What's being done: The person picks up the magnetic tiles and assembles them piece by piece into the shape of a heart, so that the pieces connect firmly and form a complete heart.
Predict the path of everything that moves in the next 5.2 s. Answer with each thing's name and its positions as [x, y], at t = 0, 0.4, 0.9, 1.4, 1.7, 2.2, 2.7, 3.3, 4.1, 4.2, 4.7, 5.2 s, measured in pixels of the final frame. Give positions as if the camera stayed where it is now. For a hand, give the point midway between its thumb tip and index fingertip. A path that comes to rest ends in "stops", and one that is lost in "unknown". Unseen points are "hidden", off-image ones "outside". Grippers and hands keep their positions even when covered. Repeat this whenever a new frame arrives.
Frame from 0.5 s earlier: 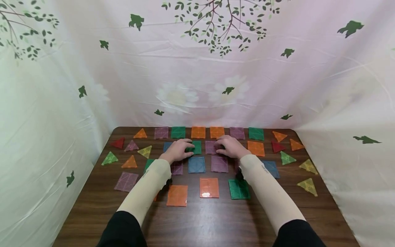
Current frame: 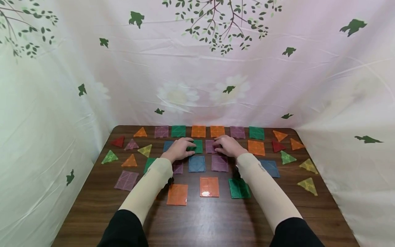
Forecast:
blue square tile: [168, 146] [168, 146] [168, 146] [168, 146] [168, 146] [168, 146] [168, 146] [173, 147] [185, 141] [189, 141] [193, 135] [196, 135]
left hand: [198, 151] [199, 150] [201, 157] [199, 157] [199, 156] [200, 155] [197, 151] [179, 144] [190, 139] [194, 138] [197, 136] [200, 135]

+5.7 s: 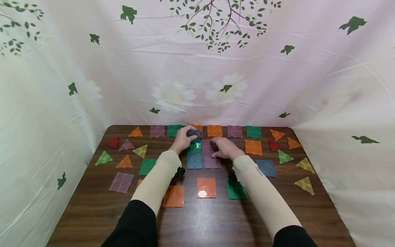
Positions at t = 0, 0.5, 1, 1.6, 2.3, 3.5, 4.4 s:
blue square tile: [233, 142] [233, 142] [233, 142] [233, 142] [228, 147] [211, 137] [209, 136]
left hand: [200, 134] [200, 134] [198, 132] [193, 131] stops
right hand: [213, 148] [213, 149] [213, 149] [222, 142] [230, 146] [213, 135] [213, 134]

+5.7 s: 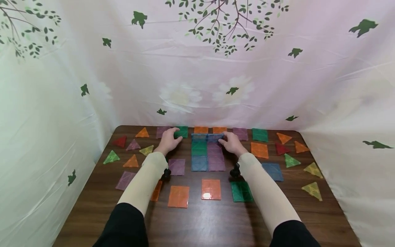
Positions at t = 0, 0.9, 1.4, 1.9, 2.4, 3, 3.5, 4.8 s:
green square tile: [181, 132] [182, 133] [180, 135] [186, 142] [192, 143] stops
left hand: [183, 133] [182, 135] [179, 136] [186, 149] [193, 152] [195, 150] [195, 137] [194, 137]
right hand: [223, 137] [223, 136] [224, 136] [224, 136] [224, 136] [224, 136] [228, 138] [239, 136]

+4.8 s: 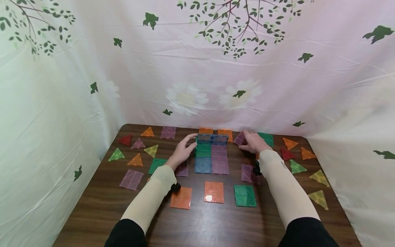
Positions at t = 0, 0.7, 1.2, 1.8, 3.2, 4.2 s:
purple square tile: [239, 139] [238, 145] [227, 150] [229, 146] stops
purple square tile: [183, 169] [183, 169] [183, 169] [183, 169] [182, 169] [190, 163]
left hand: [199, 139] [200, 138] [200, 139] [199, 139] [187, 171] [194, 164]
right hand: [244, 140] [239, 144] [230, 151] stops

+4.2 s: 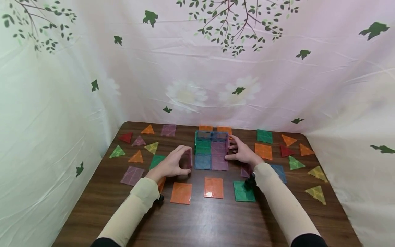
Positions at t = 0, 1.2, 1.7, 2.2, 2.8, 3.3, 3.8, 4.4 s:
orange square tile: [264, 151] [264, 151] [264, 151] [264, 151] [258, 151] [258, 149] [258, 149] [252, 147]
left hand: [194, 160] [198, 159] [200, 150] stops
right hand: [231, 146] [231, 146] [231, 146] [251, 148] [261, 154] [261, 152] [263, 151] [255, 145]

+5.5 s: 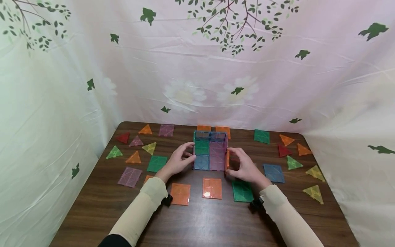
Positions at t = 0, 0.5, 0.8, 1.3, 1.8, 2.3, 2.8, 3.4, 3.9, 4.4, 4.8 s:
orange square tile: [223, 130] [223, 130] [223, 130] [223, 130] [223, 130] [223, 130] [223, 130] [222, 130] [229, 134] [241, 134] [242, 134]
left hand: [197, 150] [197, 150] [197, 151] [198, 150] [198, 150] [197, 150] [197, 150] [196, 150] [195, 150] [192, 137] [198, 136]
right hand: [230, 160] [230, 160] [229, 160] [231, 159] [232, 158] [229, 156] [238, 136] [229, 134] [233, 141] [246, 134] [248, 137]

